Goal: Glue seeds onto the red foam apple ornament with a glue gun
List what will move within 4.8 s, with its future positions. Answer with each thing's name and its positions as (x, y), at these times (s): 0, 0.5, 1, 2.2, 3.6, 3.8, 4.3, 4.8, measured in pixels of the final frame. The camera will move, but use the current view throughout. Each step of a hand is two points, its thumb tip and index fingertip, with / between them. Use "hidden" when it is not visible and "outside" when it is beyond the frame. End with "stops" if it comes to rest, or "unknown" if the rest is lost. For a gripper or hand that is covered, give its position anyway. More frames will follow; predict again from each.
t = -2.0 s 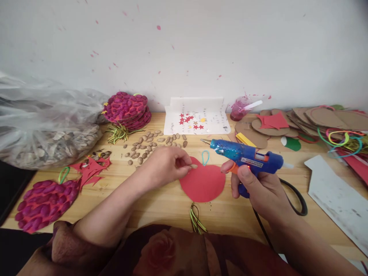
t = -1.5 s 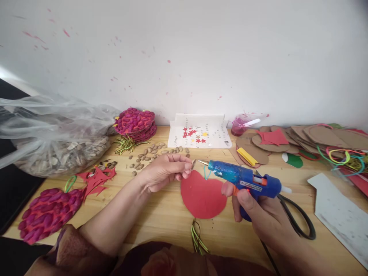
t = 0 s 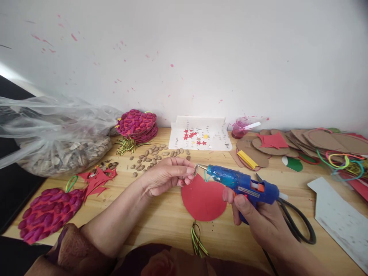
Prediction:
blue hot glue gun: (243, 186) (243, 185) (245, 185) (240, 189) (238, 191) (237, 188) (241, 165) (237, 167)
tan seed shell: (195, 169) (195, 168) (195, 167) (194, 163) (193, 163) (193, 163) (207, 181) (204, 181)
left hand: (195, 172)/(193, 171) (195, 172)/(193, 170) (195, 170)/(192, 169) (192, 166)/(190, 164) (191, 167)/(189, 165) (191, 165)/(189, 164) (202, 181)/(204, 184) (201, 181)/(200, 183)
right hand: (234, 196)/(231, 204) (234, 195)/(235, 206) (235, 196)/(234, 205) (233, 199)/(235, 214) (229, 198)/(237, 219) (228, 196)/(233, 208) (244, 164)/(226, 175) (238, 166)/(223, 176)

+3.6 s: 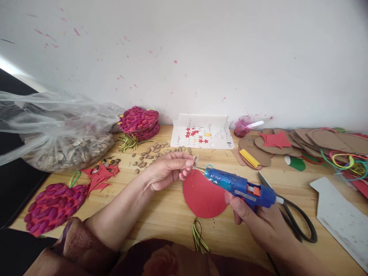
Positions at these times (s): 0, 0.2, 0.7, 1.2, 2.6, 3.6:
blue hot glue gun: (240, 189) (239, 186) (243, 164) (240, 165) stops
tan seed shell: (195, 160) (195, 160) (209, 179) (205, 179) hidden hidden
left hand: (193, 164)/(192, 162) (194, 163)/(191, 162) (204, 178)/(206, 181) (202, 178)/(202, 181) (202, 178)/(199, 181) (197, 191)/(212, 182)
right hand: (231, 195)/(239, 216) (231, 194)/(235, 205) (247, 163)/(228, 173) (240, 164)/(225, 174) (238, 165)/(224, 175) (236, 165)/(221, 173)

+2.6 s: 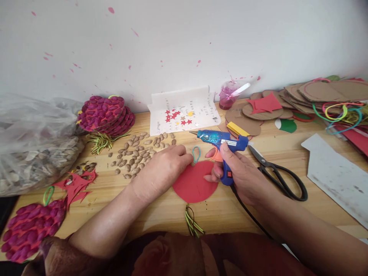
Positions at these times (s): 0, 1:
left hand: (188, 163)/(186, 167) (185, 178)/(199, 165)

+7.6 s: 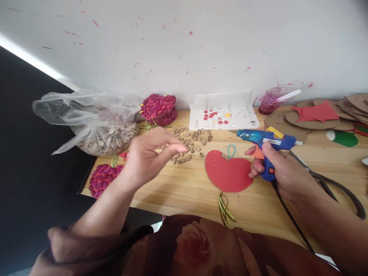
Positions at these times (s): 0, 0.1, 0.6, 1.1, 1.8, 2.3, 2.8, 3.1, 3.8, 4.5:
left hand: (184, 150)/(186, 155) (186, 153)/(191, 157) (192, 157)/(191, 158) (191, 151)/(193, 150) (200, 158)/(202, 159) (200, 149)/(194, 147) (199, 143)/(199, 146) (199, 146)/(199, 146) (209, 149)/(209, 150) (217, 152)/(217, 154)
right hand: (263, 141)/(251, 153) (262, 141)/(250, 153) (263, 141)/(251, 155) (268, 141)/(254, 154) (266, 143)/(255, 154) (264, 142)/(258, 160) (264, 141)/(263, 167) (264, 142)/(262, 167) (264, 142)/(258, 160) (264, 142)/(251, 155)

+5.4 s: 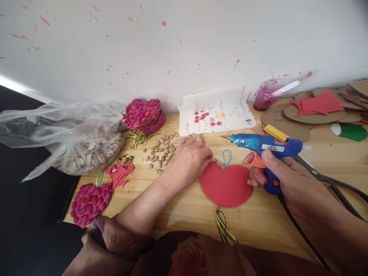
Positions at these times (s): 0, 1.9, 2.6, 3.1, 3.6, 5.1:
blue hot glue gun: (266, 146) hidden (279, 172) (278, 171) (276, 171) (273, 176)
tan seed shell: (213, 159) (214, 150) (214, 150) (213, 150) (211, 150) (211, 146)
left hand: (210, 158)/(209, 161) (213, 151)/(210, 152) (212, 151)/(212, 151) (211, 151)/(210, 150) (209, 151)/(208, 149) (208, 148)/(207, 148)

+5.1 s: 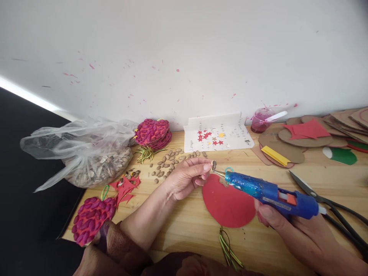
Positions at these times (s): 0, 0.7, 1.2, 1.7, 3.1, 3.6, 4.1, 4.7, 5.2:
blue hot glue gun: (270, 195) (269, 173) (260, 170) (259, 170) hidden (258, 170) stops
tan seed shell: (214, 165) (214, 169) (217, 176) stops
left hand: (212, 166)/(210, 166) (214, 171)/(212, 168) (215, 175)/(215, 179) (215, 175)/(210, 181) (211, 175)/(215, 175) (213, 175)/(215, 178) (211, 175)/(215, 180) (209, 175)/(214, 177) (213, 176)/(215, 179)
right hand: (257, 204)/(273, 219) (260, 178)/(256, 192) (253, 174)/(244, 184) (252, 174)/(244, 185) unknown

